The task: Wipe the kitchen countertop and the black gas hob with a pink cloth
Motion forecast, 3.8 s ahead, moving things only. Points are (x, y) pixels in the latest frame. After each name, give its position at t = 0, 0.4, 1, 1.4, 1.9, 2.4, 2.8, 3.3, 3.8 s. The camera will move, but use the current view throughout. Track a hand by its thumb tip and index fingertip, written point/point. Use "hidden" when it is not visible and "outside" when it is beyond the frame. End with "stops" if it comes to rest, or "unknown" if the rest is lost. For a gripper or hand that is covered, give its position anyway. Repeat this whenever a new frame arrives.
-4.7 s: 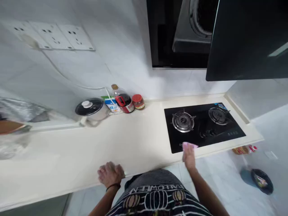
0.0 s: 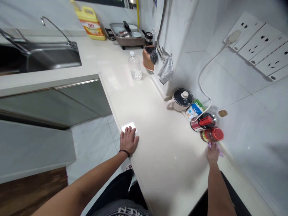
pink cloth: hidden (197, 148) (176, 157) (180, 137) (166, 129) (171, 115) (162, 111) (151, 137) (142, 151)
left hand: (136, 136)/(135, 129) (137, 136)/(135, 129) (137, 137)/(137, 129) (138, 140)/(138, 131) (122, 114)/(126, 108) (124, 115)/(126, 108) (124, 115)/(126, 108) (126, 116)/(127, 108) (105, 120)/(104, 113)

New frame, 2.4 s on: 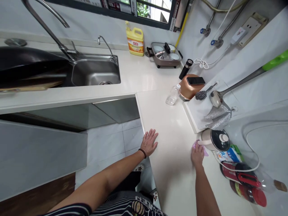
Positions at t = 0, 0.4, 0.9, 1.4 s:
pink cloth: (199, 149) (191, 143) (181, 174) (170, 189)
left hand: (156, 142)/(158, 134) (156, 143)/(158, 134) (157, 143)/(159, 134) (139, 146)/(137, 137)
right hand: (193, 148)/(196, 144) (185, 142)/(190, 138) (172, 179)/(177, 168) (162, 196)/(162, 183)

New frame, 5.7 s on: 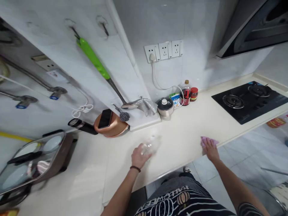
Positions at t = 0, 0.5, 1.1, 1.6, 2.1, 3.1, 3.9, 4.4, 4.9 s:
pink cloth: (209, 142) (216, 136) (198, 145) (214, 142) (168, 153) (194, 134) (151, 152) (198, 147) (234, 132)
clear plastic bottle: hidden (183, 152) (171, 155) (145, 154) (130, 160) (121, 171) (118, 167) (145, 129) (149, 126)
right hand: (205, 146)/(203, 140) (211, 138)/(210, 134) (193, 150)/(191, 143) (205, 142)/(207, 137) (167, 163)/(162, 156) (188, 137)/(190, 131) (149, 164)/(144, 157) (194, 151)/(193, 143) (230, 133)/(230, 129)

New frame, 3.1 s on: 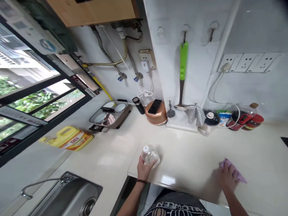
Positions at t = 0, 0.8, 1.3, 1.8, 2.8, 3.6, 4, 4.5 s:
pink cloth: (232, 170) (175, 155) (231, 189) outside outside (178, 167) (241, 194) (170, 177)
clear plastic bottle: (150, 156) (149, 151) (181, 131) (186, 131) stops
left hand: (155, 159)/(147, 153) (153, 155)/(146, 148) (185, 134)/(178, 127) (185, 141)/(169, 133) (196, 167)/(189, 156) (151, 173)/(147, 166) (146, 175)/(142, 168) (152, 189)/(150, 182)
right hand: (221, 167)/(225, 161) (170, 164)/(168, 155) (223, 190)/(225, 179) outside outside (176, 176)/(173, 166) (232, 197)/(233, 186) (170, 174)/(167, 165)

